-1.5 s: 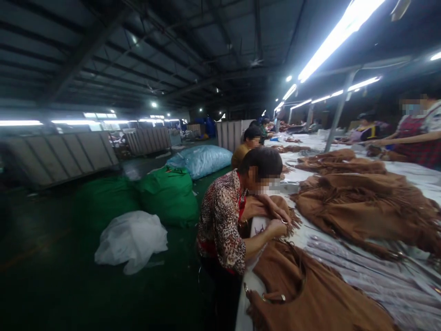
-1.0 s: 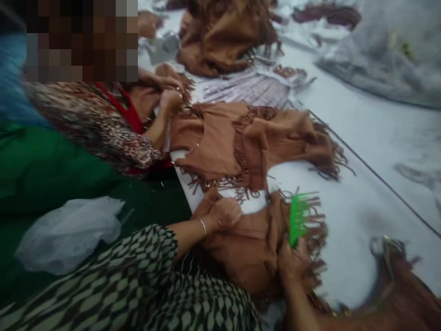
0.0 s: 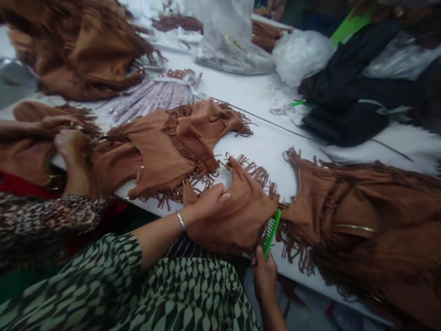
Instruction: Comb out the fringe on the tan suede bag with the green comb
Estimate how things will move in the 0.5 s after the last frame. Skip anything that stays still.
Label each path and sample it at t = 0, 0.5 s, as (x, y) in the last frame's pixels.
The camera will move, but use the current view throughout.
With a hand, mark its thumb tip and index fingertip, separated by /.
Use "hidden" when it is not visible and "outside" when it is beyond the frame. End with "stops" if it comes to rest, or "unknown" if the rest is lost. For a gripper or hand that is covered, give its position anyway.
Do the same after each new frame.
green wide-tooth comb: (271, 234) (300, 248)
tan suede fringed bag: (234, 213) (258, 213)
left hand: (228, 196)/(223, 195) (247, 182)/(245, 181)
right hand: (260, 244)/(256, 254) (284, 258)/(276, 254)

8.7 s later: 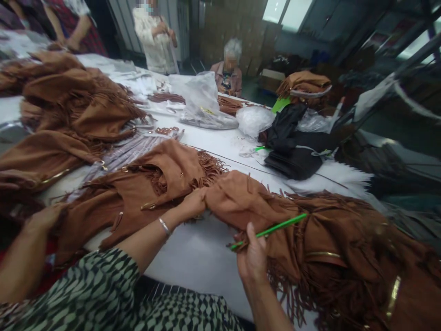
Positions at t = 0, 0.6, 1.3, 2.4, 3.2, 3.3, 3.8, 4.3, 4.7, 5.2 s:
green wide-tooth comb: (271, 230) (284, 262) (264, 214) (268, 193) (241, 210) (239, 211) (246, 172) (245, 201) (248, 187) (248, 201)
tan suede fringed bag: (238, 204) (225, 225) (222, 237) (227, 210) (210, 233) (209, 232) stops
left hand: (208, 204)/(215, 198) (246, 210)/(244, 192) (238, 224)/(236, 209) (227, 190)/(219, 193) (238, 219)/(237, 210) (235, 220)/(236, 213) stops
right hand: (250, 223)/(251, 221) (271, 270)/(266, 277) (267, 222)/(267, 216) (272, 207)/(275, 206) (252, 218)/(246, 210) (249, 219)/(243, 211) (251, 181)/(251, 179) (254, 208)/(252, 201) (257, 197)/(253, 192) (256, 206)/(255, 202)

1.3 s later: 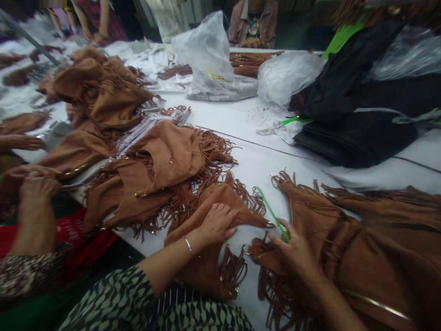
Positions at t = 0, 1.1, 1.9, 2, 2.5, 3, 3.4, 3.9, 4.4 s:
green wide-tooth comb: (273, 215) (281, 188) (245, 206) (242, 206) (259, 156) (255, 193) (257, 177) (258, 194) hidden
tan suede fringed bag: (210, 237) (211, 208) (200, 228) (200, 227) (202, 223) stops
left hand: (234, 224)/(234, 205) (212, 183)/(206, 186) (237, 216)/(239, 204) (234, 217)/(238, 208) stops
right hand: (274, 229)/(278, 218) (284, 209)/(291, 207) (257, 217)/(252, 206) (253, 217)/(249, 206) (264, 169)/(266, 165) (264, 204)/(265, 194) (267, 190)/(266, 183) (266, 203)/(269, 196) unknown

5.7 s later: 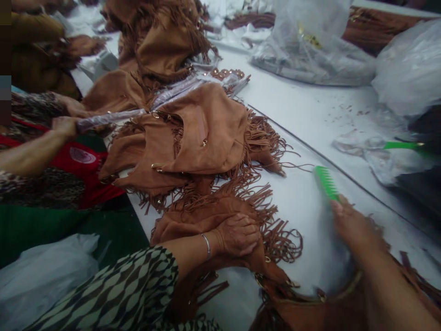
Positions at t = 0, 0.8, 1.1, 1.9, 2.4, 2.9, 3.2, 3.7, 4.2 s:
green wide-tooth comb: (327, 186) (300, 239) (262, 233) (236, 241) (253, 198) (272, 185) (224, 247) (255, 204) (252, 210)
tan suede fringed bag: (210, 232) (209, 230) (204, 231) (209, 280) (214, 274) (218, 278) (215, 283) (218, 277) (217, 280)
left hand: (255, 244)/(259, 236) (253, 242)/(259, 233) (253, 241)/(255, 234) (232, 269)/(238, 255) (232, 271)/(240, 255) (233, 265)/(237, 246) (231, 270)/(235, 263) (231, 271)/(234, 266) (231, 269)/(233, 267)
right hand: (324, 200)/(329, 195) (284, 263)/(285, 259) (259, 255)/(262, 253) (249, 262)/(259, 231) (264, 211)/(267, 197) (280, 216)/(278, 204) (245, 265)/(238, 245) (268, 220)/(268, 204) (270, 231)/(265, 219)

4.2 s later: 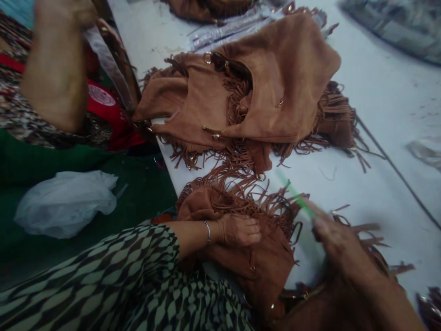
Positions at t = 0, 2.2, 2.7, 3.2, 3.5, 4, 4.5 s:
green wide-tooth comb: (295, 194) (293, 217) hidden outside (331, 304) (324, 204) (375, 177)
tan suede fringed bag: (240, 244) (227, 239) (323, 330) (253, 274) (249, 251) (255, 241) (255, 239)
left hand: (256, 239)/(256, 237) (174, 237)/(179, 235) (205, 242)/(208, 206) (263, 221)/(268, 210) (270, 238)/(283, 225) (267, 234)/(279, 221) (268, 233)/(276, 222)
right hand: (317, 219)/(304, 206) (272, 241)/(266, 236) outside unknown

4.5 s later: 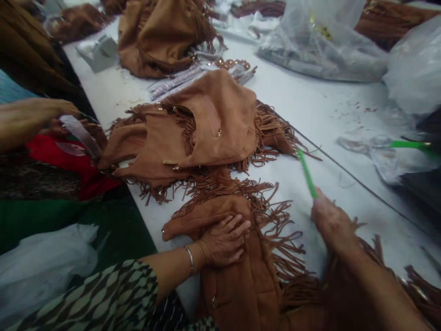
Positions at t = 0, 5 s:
green wide-tooth comb: (307, 175) (281, 187)
tan suede fringed bag: (231, 262) (223, 248)
left hand: (242, 252)/(249, 237) (239, 240)/(246, 223)

